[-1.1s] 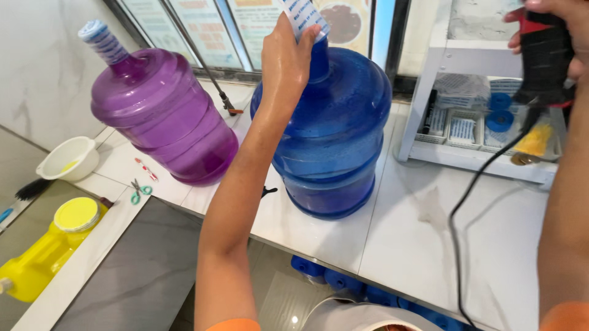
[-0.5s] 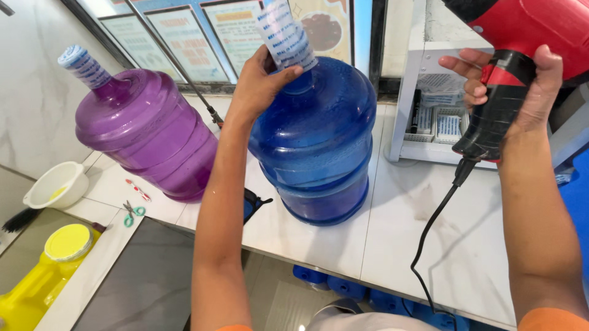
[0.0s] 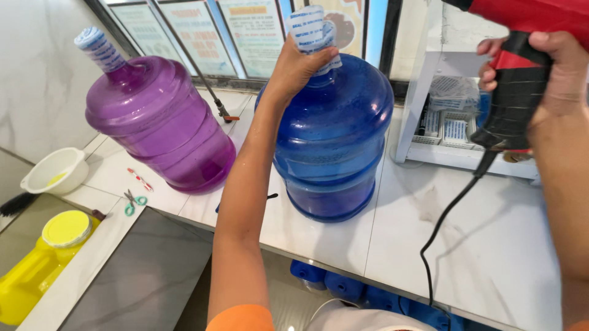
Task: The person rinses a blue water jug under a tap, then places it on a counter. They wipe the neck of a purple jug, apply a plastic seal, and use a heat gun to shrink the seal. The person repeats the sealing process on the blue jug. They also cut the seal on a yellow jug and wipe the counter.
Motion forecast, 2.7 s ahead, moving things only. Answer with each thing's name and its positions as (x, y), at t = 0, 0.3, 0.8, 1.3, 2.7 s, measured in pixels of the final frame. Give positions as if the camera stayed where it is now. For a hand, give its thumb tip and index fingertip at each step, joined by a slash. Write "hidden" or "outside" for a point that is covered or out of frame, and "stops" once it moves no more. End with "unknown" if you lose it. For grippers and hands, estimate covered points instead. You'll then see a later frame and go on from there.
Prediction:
red and black heat gun: (534, 32) (532, 34) (511, 43) (506, 35) (468, 98)
white plastic seal with blue print: (313, 37) (320, 36) (319, 40) (314, 52) (306, 56)
left hand: (336, 50)/(323, 27) (341, 55)/(310, 40) (339, 54)/(307, 38) (325, 67)/(315, 35) (298, 71)/(304, 49)
right hand: (544, 44)/(502, 61) (534, 29)/(500, 54) (506, 38)/(475, 57) (512, 36)/(477, 58) (469, 117)/(446, 121)

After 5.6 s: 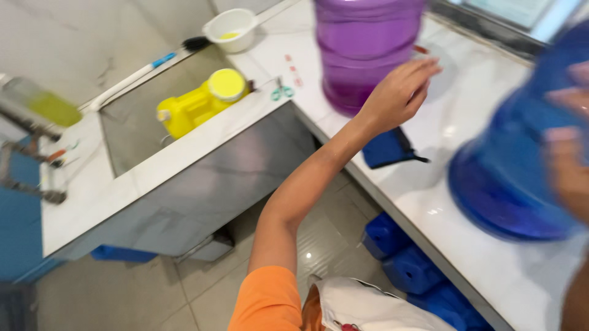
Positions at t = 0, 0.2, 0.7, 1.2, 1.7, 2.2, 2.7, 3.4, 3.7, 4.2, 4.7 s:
yellow jug: (201, 104) (201, 104) (201, 104) (198, 102) (211, 106) (216, 123) stops
green-handled scissors: (281, 90) (281, 90) (281, 90) (282, 83) (262, 65) (262, 65) (262, 65) (262, 65) (262, 65) (262, 65) hidden
white plastic bowl: (231, 29) (231, 29) (231, 29) (231, 29) (231, 29) (184, 51) (151, 79) (173, 74) (168, 62) (145, 61) (157, 87)
yellow sponge: (229, 36) (229, 36) (229, 36) (229, 36) (229, 36) (186, 56) (163, 77) (148, 78) (174, 64) (168, 72) (158, 92)
left hand: (428, 84)/(441, 64) (316, 118)/(322, 107) (211, 125)/(206, 114) (196, 85)/(190, 79) (222, 108)/(218, 105) (180, 79)/(181, 84) (158, 103)/(129, 91) (170, 98)/(173, 99) (167, 86)/(160, 80) (151, 92)/(138, 67) (153, 107)/(150, 104)
right hand: (524, 141)/(526, 113) (349, 112)/(344, 99) (277, 99)/(291, 95) (294, 87)/(304, 80) (255, 71)/(254, 57) (202, 85)/(198, 81) (173, 86)/(161, 83) (159, 81)/(148, 83) (185, 80)/(181, 72) (170, 75)/(158, 76) (160, 100)/(158, 99)

